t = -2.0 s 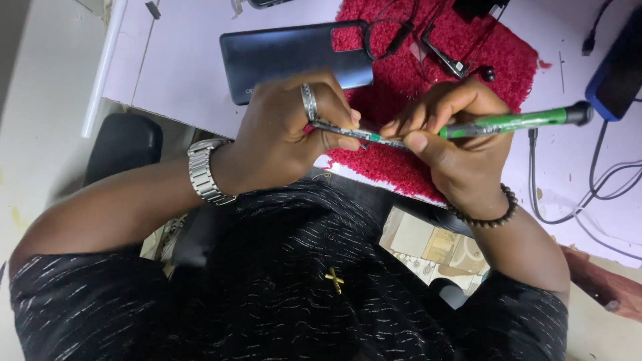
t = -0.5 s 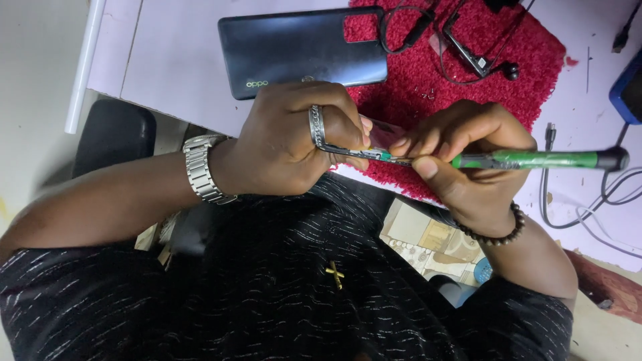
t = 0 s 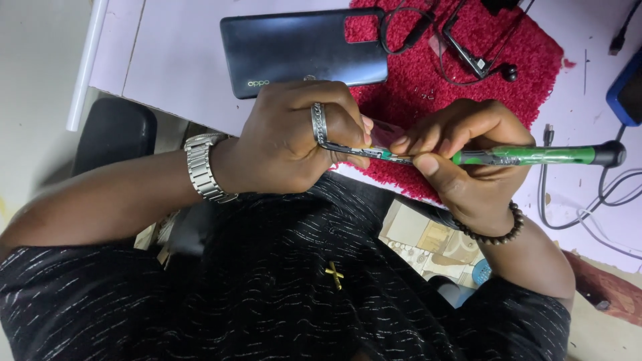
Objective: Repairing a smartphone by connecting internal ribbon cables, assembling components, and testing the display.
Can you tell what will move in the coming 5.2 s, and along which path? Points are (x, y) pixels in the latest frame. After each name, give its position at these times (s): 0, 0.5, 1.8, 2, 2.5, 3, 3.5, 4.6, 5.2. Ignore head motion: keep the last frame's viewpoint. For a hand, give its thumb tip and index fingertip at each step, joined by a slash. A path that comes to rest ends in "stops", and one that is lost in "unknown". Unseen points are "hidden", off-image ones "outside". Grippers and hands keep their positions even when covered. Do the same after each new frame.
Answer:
opened smartphone with exposed battery: (387, 152) (386, 152) (365, 114) (366, 112) (367, 112) (373, 111) (371, 110) (393, 136) (426, 132)
green precision screwdriver: (507, 156) (505, 155) (465, 85) (467, 84) (469, 84) (480, 85) (479, 86) (414, 199) (429, 197)
left hand: (346, 119)/(361, 143) (344, 120)/(360, 141) (358, 103)/(334, 103) (357, 103)/(335, 98) (359, 103)/(336, 99) (366, 102)/(343, 97) (365, 101)/(340, 96) (373, 163)/(374, 164) (359, 174)/(354, 175)
right hand: (414, 153)/(445, 148) (413, 154)/(442, 148) (393, 97)/(421, 88) (392, 95)/(420, 90) (395, 93)/(421, 89) (402, 95)/(431, 89) (400, 94)/(428, 87) (412, 149)/(412, 150) (447, 151)/(444, 158)

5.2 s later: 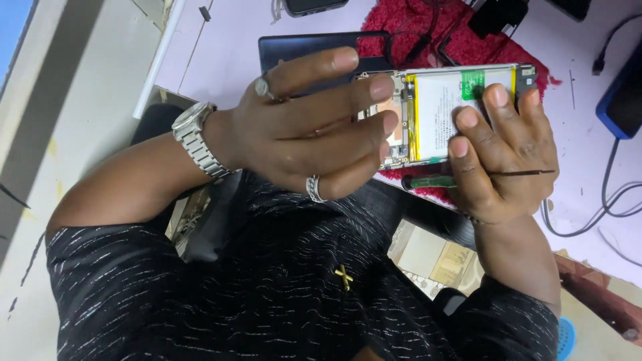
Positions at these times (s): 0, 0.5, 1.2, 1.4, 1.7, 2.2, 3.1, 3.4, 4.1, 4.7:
opened smartphone with exposed battery: (443, 114) (456, 90) (389, 124) (397, 138) (398, 141) (402, 147) (413, 159) (416, 162) (417, 165) (419, 174)
green precision screwdriver: (447, 180) (458, 168) (524, 207) (489, 166) (470, 144) (473, 131) stops
left hand: (385, 148)/(381, 144) (408, 164)/(389, 42) (404, 126)/(402, 90) (408, 153)/(395, 116) (405, 150)/(386, 124) (410, 161)/(395, 121) (412, 182)/(419, 136) (410, 186)/(420, 148) (419, 188)/(424, 146) (407, 193)/(427, 157)
right hand: (462, 141)/(459, 143) (482, 123)/(482, 123) (507, 175)/(525, 126) (503, 132)/(505, 118) (496, 127)/(500, 111) (434, 179)/(434, 156) (429, 184)/(434, 165) (430, 191)/(435, 173) (432, 193)/(436, 176) (430, 198)/(437, 182)

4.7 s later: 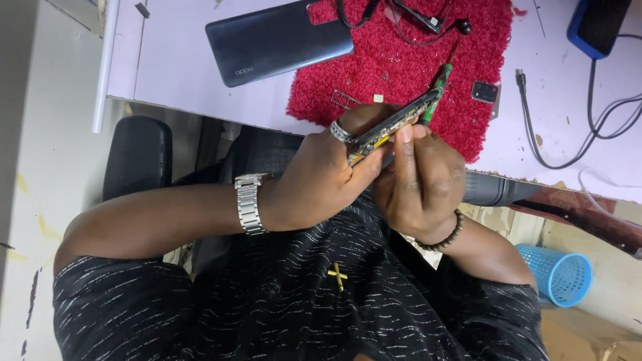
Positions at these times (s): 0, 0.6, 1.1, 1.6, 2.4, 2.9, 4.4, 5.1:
opened smartphone with exposed battery: (389, 130) (381, 124) (389, 126) (402, 144) (406, 160) (402, 148) (371, 125) (367, 113)
left hand: (383, 154)/(393, 112) (392, 149)/(391, 105) (383, 150)/(380, 82) (382, 155)/(385, 100) (392, 178)/(392, 119) (392, 163)/(390, 112) (382, 133)/(370, 97) (375, 132)/(361, 70)
right hand: (405, 153)/(407, 134) (428, 158)/(419, 122) (408, 133)/(414, 111) (408, 141)/(417, 123) (419, 158)/(420, 135) (410, 147)/(415, 135) (427, 117)/(441, 61) (373, 157)/(388, 113)

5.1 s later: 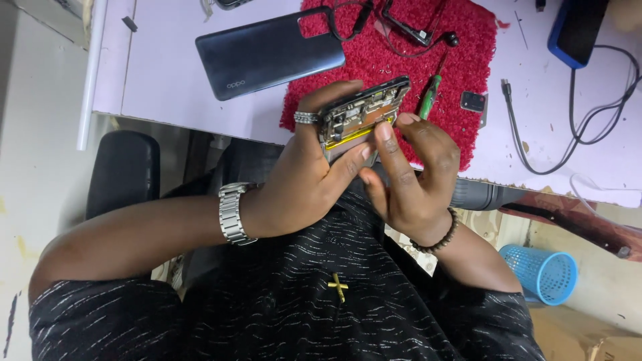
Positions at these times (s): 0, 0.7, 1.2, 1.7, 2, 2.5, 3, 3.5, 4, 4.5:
opened smartphone with exposed battery: (361, 130) (345, 115) (378, 117) (359, 87) (362, 89) (374, 89) (355, 82) (355, 84) (358, 88) (358, 88)
green precision screwdriver: (430, 92) (430, 92) (430, 92) (430, 92) (430, 92) (570, 78) (468, 13) (456, 57) (457, 59) (454, 54)
left hand: (369, 149)/(355, 89) (359, 129)/(339, 88) (374, 132)/(372, 22) (362, 78)/(339, 15) (364, 65)/(354, 11) (376, 64)/(381, 6) (355, 57)/outside (357, 60)/(352, 4) (362, 65)/(355, 8) (361, 65)/(355, 5)
right hand: (368, 173)/(383, 130) (334, 193)/(381, 120) (381, 167)/(371, 109) (364, 136)/(351, 93) (464, 89)/(433, 58) (538, 79)/(557, 75) (417, 50)/(416, 39) (376, 90)/(407, 69) (379, 88)/(410, 69) (378, 87)/(413, 64)

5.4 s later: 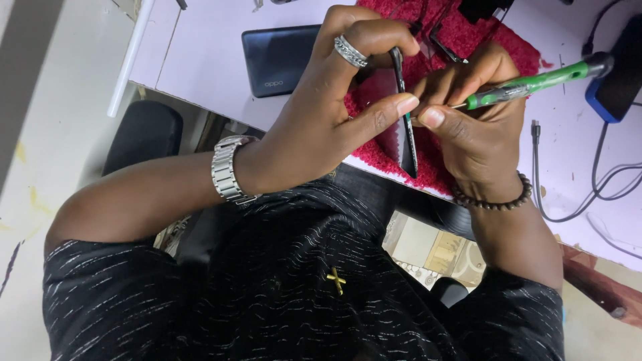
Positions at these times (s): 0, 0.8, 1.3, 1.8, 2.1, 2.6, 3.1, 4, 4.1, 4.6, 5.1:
opened smartphone with exposed battery: (403, 114) (386, 132) (387, 133) (389, 133) (391, 130) (392, 128) stops
green precision screwdriver: (507, 91) (495, 106) (495, 112) (493, 106) (486, 100) (481, 99) stops
left hand: (410, 95)/(413, 46) (392, 143)/(382, 124) (395, 143)/(372, 124) (399, 143)/(377, 123) (403, 136)/(370, 122) (407, 138)/(367, 123) (408, 145)/(373, 123) (406, 138)/(377, 112) (403, 137)/(376, 115) stops
right hand: (422, 111)/(460, 96) (409, 140)/(438, 119) (408, 136)/(443, 118) (408, 135)/(442, 114) (408, 128)/(442, 108) (410, 126)/(442, 106) (410, 125)/(443, 105) stops

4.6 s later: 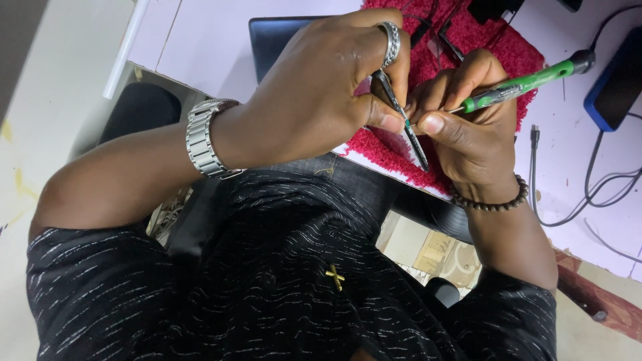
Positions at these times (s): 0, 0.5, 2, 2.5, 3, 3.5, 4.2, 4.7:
opened smartphone with exposed battery: (403, 120) (405, 119) (453, 168) (397, 119) (401, 121) (404, 119) (409, 122) (417, 128)
green precision screwdriver: (499, 93) (500, 91) (503, 226) (439, 198) (419, 190) (408, 186) (423, 194) (419, 194)
left hand: (414, 132)/(390, 106) (413, 128)/(388, 107) (414, 198)/outside (346, 50)/(432, 23) (371, 77)/(438, 21) (392, 73)/(448, 31) (382, 72)/(446, 22) (397, 146)/(449, 29)
right hand: (419, 118)/(455, 100) (421, 116)/(457, 100) (447, 205)/(440, 154) (439, 158)/(457, 121) (418, 121)/(424, 140) (414, 142)/(425, 116) (430, 143)/(446, 120) (435, 140)/(435, 122)

